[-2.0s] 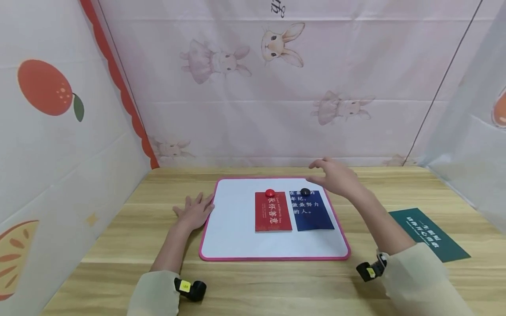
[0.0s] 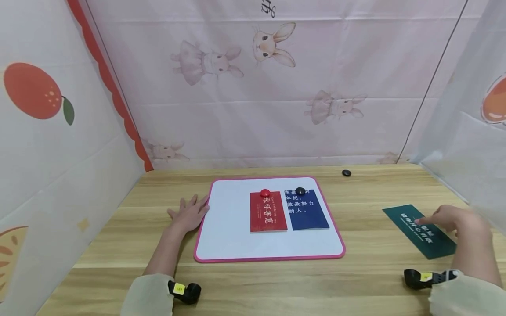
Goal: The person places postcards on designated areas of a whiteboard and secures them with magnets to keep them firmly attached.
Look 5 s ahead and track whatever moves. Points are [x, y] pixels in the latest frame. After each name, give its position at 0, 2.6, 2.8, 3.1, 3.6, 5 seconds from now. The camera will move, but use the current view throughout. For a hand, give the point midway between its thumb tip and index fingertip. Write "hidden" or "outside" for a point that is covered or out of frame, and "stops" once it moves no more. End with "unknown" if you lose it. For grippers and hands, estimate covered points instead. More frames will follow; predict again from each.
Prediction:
green postcard: [420, 230] hidden [387, 206] [381, 204] [363, 200] [335, 193]

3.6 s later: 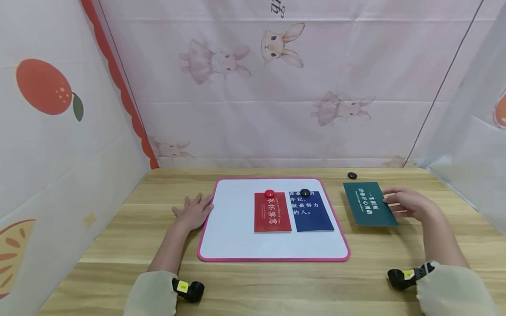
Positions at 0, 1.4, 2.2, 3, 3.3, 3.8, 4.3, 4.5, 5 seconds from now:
green postcard: [369, 204] [341, 195] [327, 195] [311, 193] [306, 193] [298, 192] [291, 191] [286, 192] [274, 192]
right hand: [378, 197] [349, 186] [335, 185] [319, 183] [314, 183] [305, 182] [299, 180] [295, 181] [284, 181]

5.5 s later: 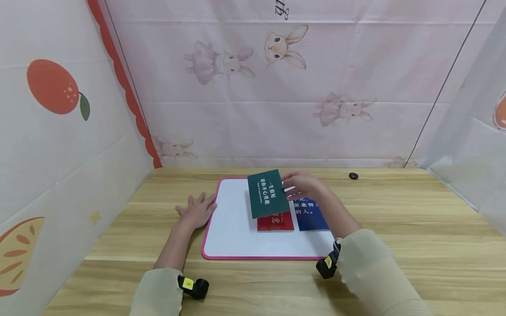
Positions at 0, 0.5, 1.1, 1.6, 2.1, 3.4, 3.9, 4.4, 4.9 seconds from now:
green postcard: [268, 194] [261, 195] [253, 198] [245, 201] [239, 205] [233, 210] stops
right hand: [277, 183] [270, 185] [262, 188] [254, 191] [249, 193] [245, 202] stops

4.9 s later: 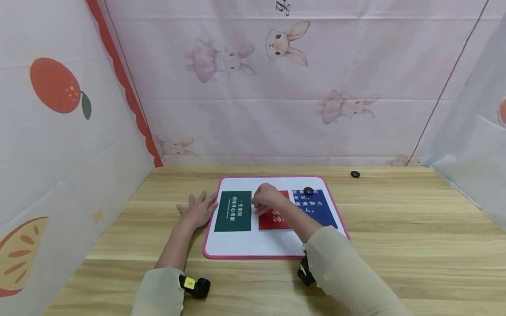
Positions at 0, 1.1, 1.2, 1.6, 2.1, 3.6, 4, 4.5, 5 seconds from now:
black round magnet: [355, 174] [355, 174] [355, 174] [355, 174] [355, 175] [356, 173] [357, 167] [354, 164] [349, 164]
right hand: [248, 200] [325, 160] [330, 160] [353, 165] [353, 169] [353, 177] [352, 168] [349, 165] [344, 165]

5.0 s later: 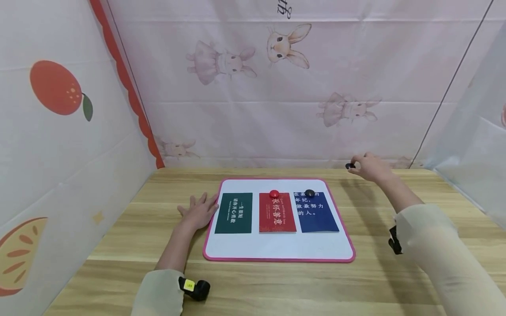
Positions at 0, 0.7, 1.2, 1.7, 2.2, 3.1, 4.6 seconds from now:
black round magnet: [350, 166] [344, 168] [339, 170] [331, 171] [322, 172] [309, 175] [283, 178]
right hand: [346, 167] [340, 170] [336, 172] [328, 173] [319, 175] [305, 177] [280, 181]

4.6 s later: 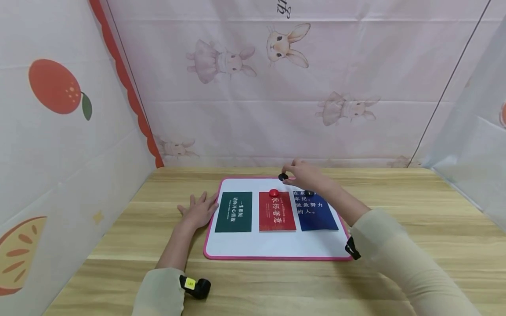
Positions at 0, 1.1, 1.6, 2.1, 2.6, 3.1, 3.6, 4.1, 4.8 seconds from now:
black round magnet: [283, 176] [264, 178] [256, 180] [252, 182] [245, 185] [240, 187] [238, 190] [237, 192] [236, 194]
right hand: [279, 180] [261, 181] [253, 184] [249, 185] [242, 188] [237, 189] [235, 192] [234, 193] [233, 196]

